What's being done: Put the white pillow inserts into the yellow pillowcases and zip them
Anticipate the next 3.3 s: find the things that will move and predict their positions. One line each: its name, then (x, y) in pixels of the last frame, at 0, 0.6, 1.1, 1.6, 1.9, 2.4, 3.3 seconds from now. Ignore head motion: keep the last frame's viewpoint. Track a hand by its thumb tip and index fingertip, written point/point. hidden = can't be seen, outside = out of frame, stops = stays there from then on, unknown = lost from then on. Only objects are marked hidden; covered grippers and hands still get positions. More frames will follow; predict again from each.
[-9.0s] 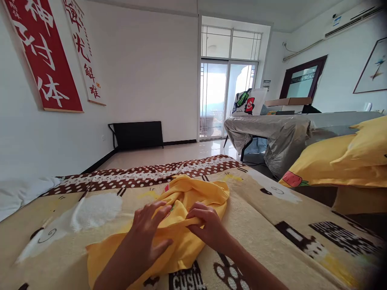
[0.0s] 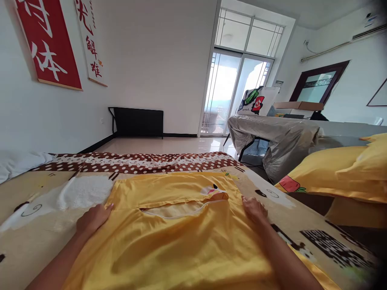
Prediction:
yellow pillowcase: (175, 238) (174, 239) (175, 234) (173, 226) (176, 223) (175, 225) (174, 222)
left hand: (112, 204)/(103, 212) (101, 201)/(95, 211) unknown
right hand: (244, 198)/(247, 204) (241, 194)/(244, 199) (228, 177)/(235, 182) (227, 174)/(230, 176) (203, 171)/(203, 170) (197, 185)/(194, 179) (198, 175)/(197, 176)

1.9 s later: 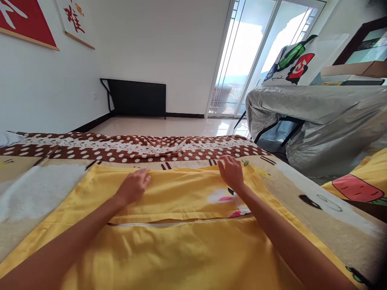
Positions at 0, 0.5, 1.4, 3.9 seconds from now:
yellow pillowcase: (175, 238) (175, 239) (173, 233) (155, 282)
left hand: (149, 179)/(149, 172) (136, 182)/(138, 172) (145, 168)/(144, 167) outside/(60, 287)
right hand: (218, 164)/(217, 162) (207, 184)/(203, 173) (208, 168)/(206, 168) outside/(285, 259)

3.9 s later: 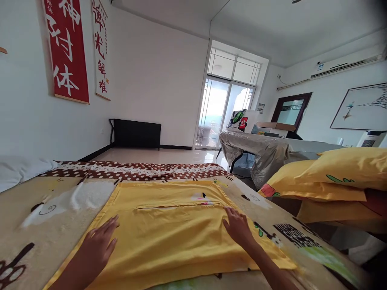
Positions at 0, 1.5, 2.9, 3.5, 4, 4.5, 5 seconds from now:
left hand: (125, 234)/(132, 222) (165, 264)/(159, 271) outside/(199, 263) (190, 289)/(202, 275) (149, 227)/(151, 216) (140, 214)/(140, 207) (161, 195)/(158, 189)
right hand: (226, 222)/(221, 211) (234, 233)/(238, 243) (185, 236)/(181, 221) (259, 245)/(248, 231) (211, 217)/(209, 209) (215, 212)/(211, 205) (176, 194)/(177, 188)

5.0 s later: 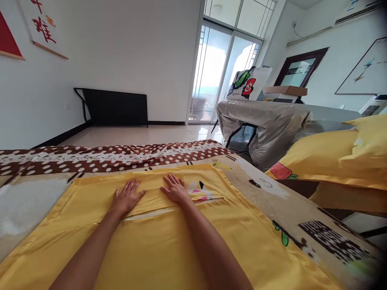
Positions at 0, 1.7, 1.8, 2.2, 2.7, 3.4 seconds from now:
yellow pillowcase: (163, 238) (163, 238) (163, 238) (163, 238) (165, 224) (174, 228)
right hand: (162, 188)/(164, 178) (251, 248)/(238, 230) (212, 245)/(204, 227) (165, 234)/(162, 217) (166, 236)/(164, 225) (157, 252)/(159, 248)

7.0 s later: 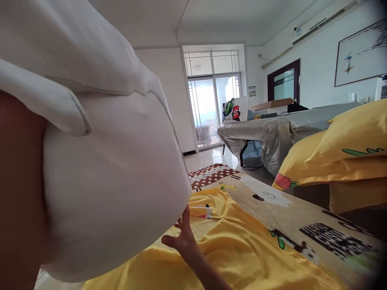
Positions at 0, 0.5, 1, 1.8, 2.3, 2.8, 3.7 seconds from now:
white pillow insert: hidden hidden (213, 219) (157, 212) (163, 220) (184, 226) (169, 220)

